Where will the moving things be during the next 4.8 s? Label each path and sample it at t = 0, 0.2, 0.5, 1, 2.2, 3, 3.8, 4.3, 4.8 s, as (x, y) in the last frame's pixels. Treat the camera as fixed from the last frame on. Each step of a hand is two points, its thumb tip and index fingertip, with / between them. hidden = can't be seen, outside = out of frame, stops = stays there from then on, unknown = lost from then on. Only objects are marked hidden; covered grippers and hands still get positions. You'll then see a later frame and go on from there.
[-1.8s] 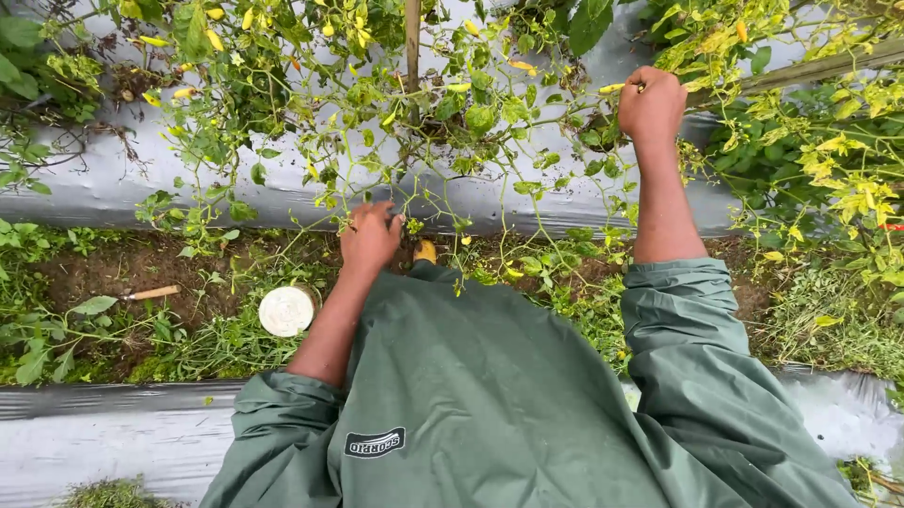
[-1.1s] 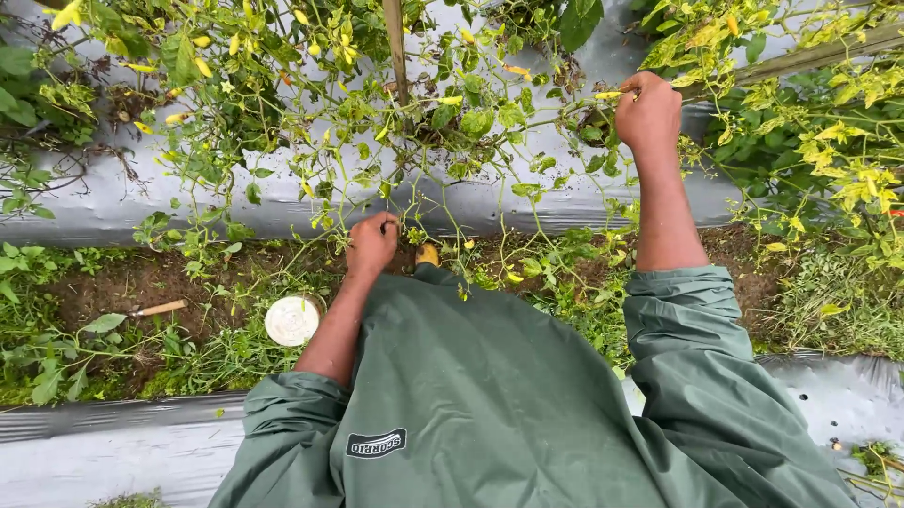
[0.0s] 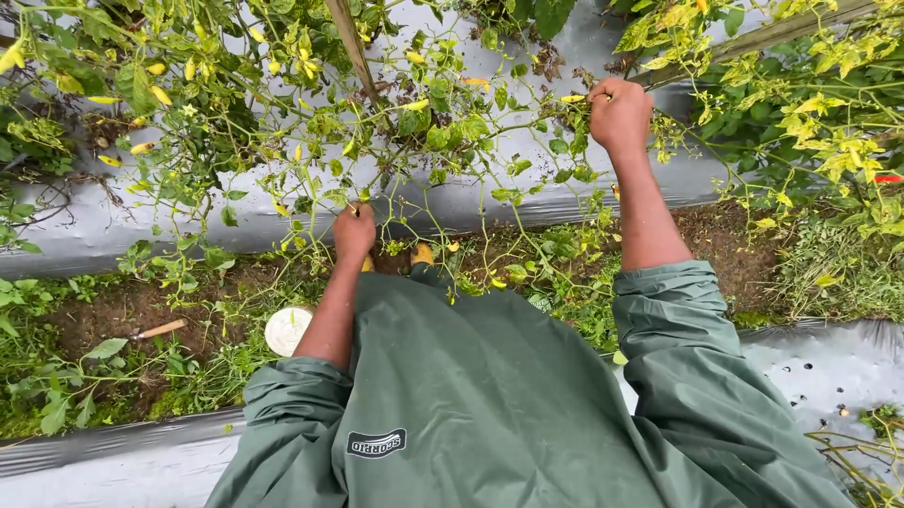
left hand: (363, 206)/(372, 216) (364, 208)/(374, 214) (363, 213)/(375, 219) (371, 239)/(383, 233) (409, 220)/(401, 220) (396, 215)/(406, 214) (416, 254)/(431, 260) (460, 283)/(463, 272) (421, 289)/(428, 275)
right hand: (608, 98)/(586, 103) (625, 91)/(602, 99) (667, 103)/(660, 82) (683, 243)/(677, 232) (559, 281)/(564, 278) (560, 299)/(550, 296) (627, 309)/(624, 293) (587, 289)/(581, 277) (526, 301)/(519, 300)

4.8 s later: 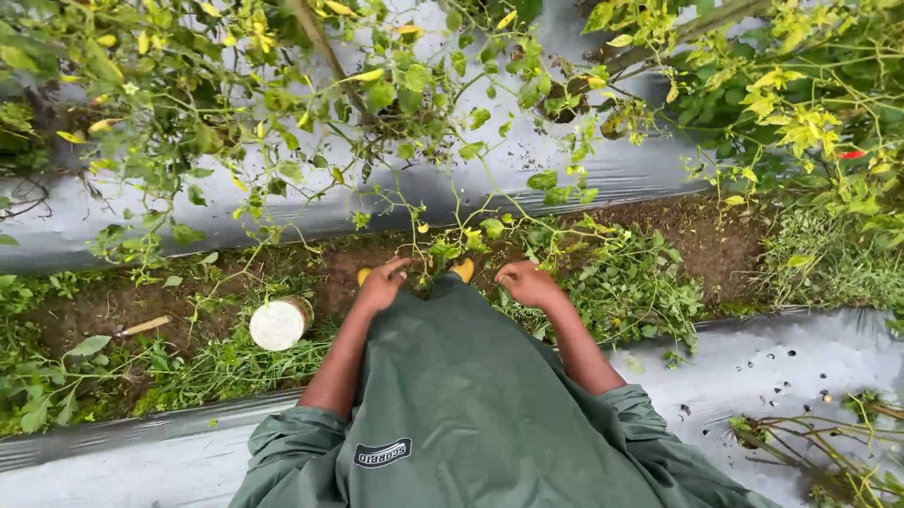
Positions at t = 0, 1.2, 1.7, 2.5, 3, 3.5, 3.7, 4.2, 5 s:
small dried brown chili pepper: hidden hidden hidden (322, 257) (291, 280) (308, 278) (318, 279) (335, 281) (375, 265)
left hand: (401, 273)/(408, 259) (337, 148)/(337, 144) (336, 156)/(338, 156) (320, 270)/(325, 260) (288, 295)/(294, 282) (306, 291)/(310, 279) (315, 293)/(318, 280) (329, 296)/(336, 286) (376, 274)/(382, 262)
right hand: (501, 280)/(495, 279) (444, 306)/(441, 314) (443, 296)/(444, 303) (323, 98)/(321, 73) (313, 71)/(303, 63) (339, 71)/(326, 65) (338, 70)/(326, 64) (389, 159)/(375, 149) (435, 239)/(437, 217)

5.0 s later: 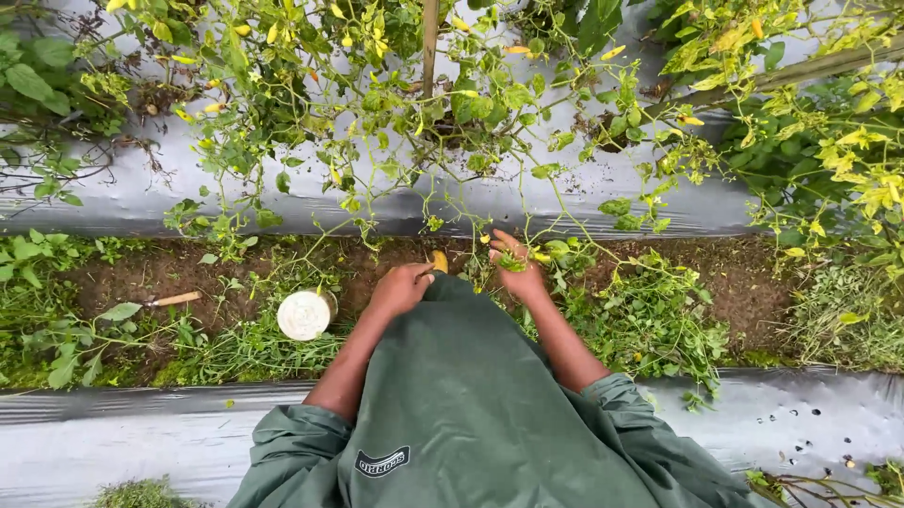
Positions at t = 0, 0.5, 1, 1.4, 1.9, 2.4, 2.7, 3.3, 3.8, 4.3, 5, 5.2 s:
small dried brown chili pepper: (427, 271) (430, 274) (446, 265) (439, 253) hidden hidden hidden hidden hidden hidden hidden hidden
left hand: (427, 279)/(432, 268) (438, 280)/(438, 266) (460, 268)/(457, 271) (453, 258)/(453, 255) (428, 264)/(429, 258) (358, 241)/(361, 229) (229, 175)/(242, 166) (224, 107)/(238, 130) (229, 115)/(248, 129) (182, 85)/(193, 73) (227, 100)/(244, 111) (221, 96)/(237, 114)
right hand: (491, 252)/(493, 231) (482, 239)/(484, 226) (472, 266)/(466, 256) (472, 264)/(469, 263) (494, 262)/(487, 261) (519, 275)/(518, 280) (515, 280)/(512, 276) (475, 292)/(476, 285) (424, 290)/(428, 275) (409, 262)/(409, 247) (401, 252)/(399, 244) (405, 223)/(403, 229)

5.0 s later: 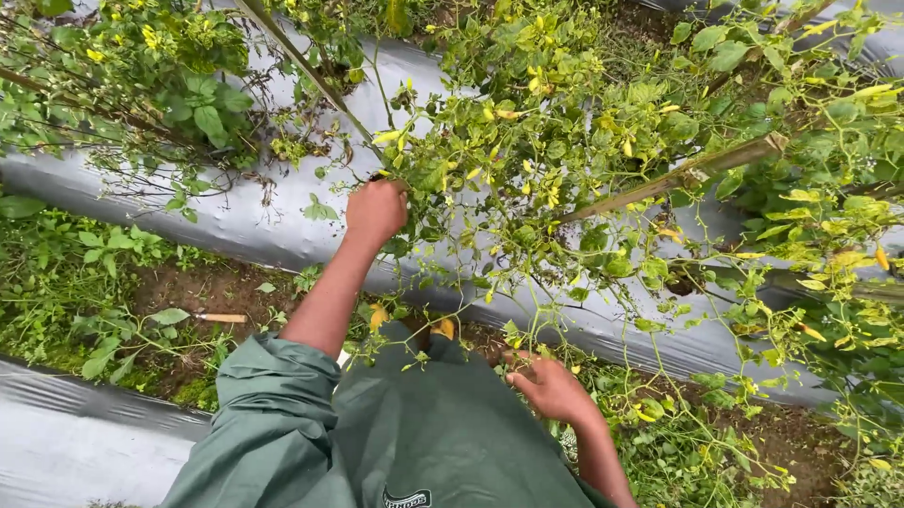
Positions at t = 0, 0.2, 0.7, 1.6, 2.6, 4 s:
left hand: (392, 197)/(400, 207) (389, 193)/(395, 210) (391, 202)/(394, 208) (407, 123)/(422, 120) (437, 144)/(448, 124) (372, 144)/(386, 138)
right hand: (511, 373)/(504, 362) (546, 364)/(537, 365) (493, 232)/(493, 201) (514, 285)/(511, 256) (506, 293)/(502, 265) (498, 296)/(492, 267)

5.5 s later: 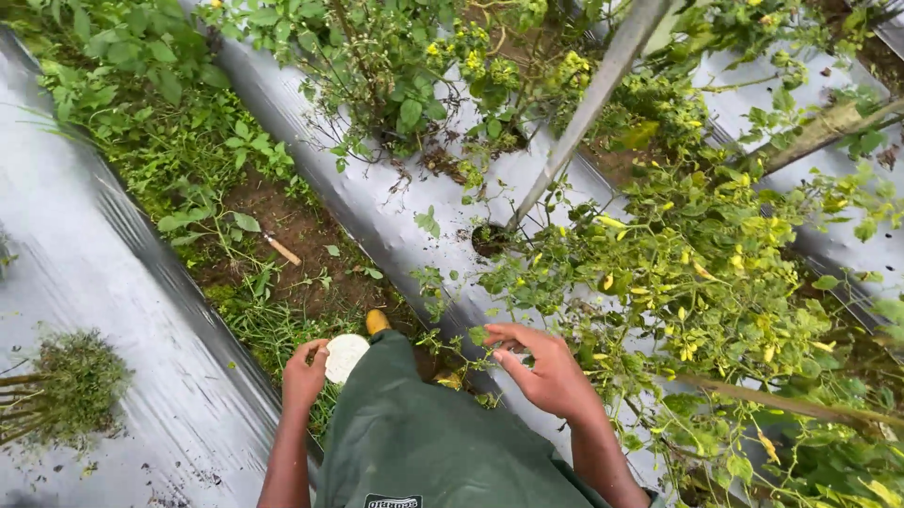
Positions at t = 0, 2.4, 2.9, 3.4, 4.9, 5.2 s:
right hand: (498, 351)/(487, 327) (65, 131)/(56, 139) (20, 172)/(11, 185) (22, 199)/(14, 211) outside outside

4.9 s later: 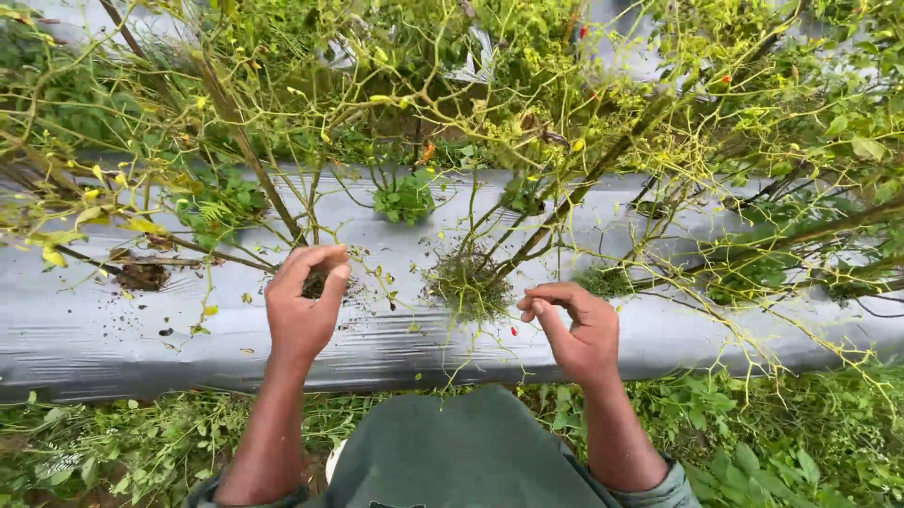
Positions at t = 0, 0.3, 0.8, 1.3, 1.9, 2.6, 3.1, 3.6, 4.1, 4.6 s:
left hand: (344, 265)/(344, 251) (427, 187)/(403, 132) (419, 168)/(429, 163) (394, 188)/(433, 189) (480, 240)/(495, 229) (470, 276)/(484, 261) (458, 278)/(462, 281) (440, 281)/(445, 280) (438, 294)/(447, 287) (433, 308)/(444, 290)
right hand: (537, 302)/(531, 295) (555, 202)/(585, 168) (532, 183)/(534, 180) (521, 230)/(517, 219) (541, 247)/(528, 236) (495, 265)/(497, 263) (483, 284)/(486, 281) (478, 309)/(474, 307) (480, 286)/(456, 264) (463, 292)/(458, 283)

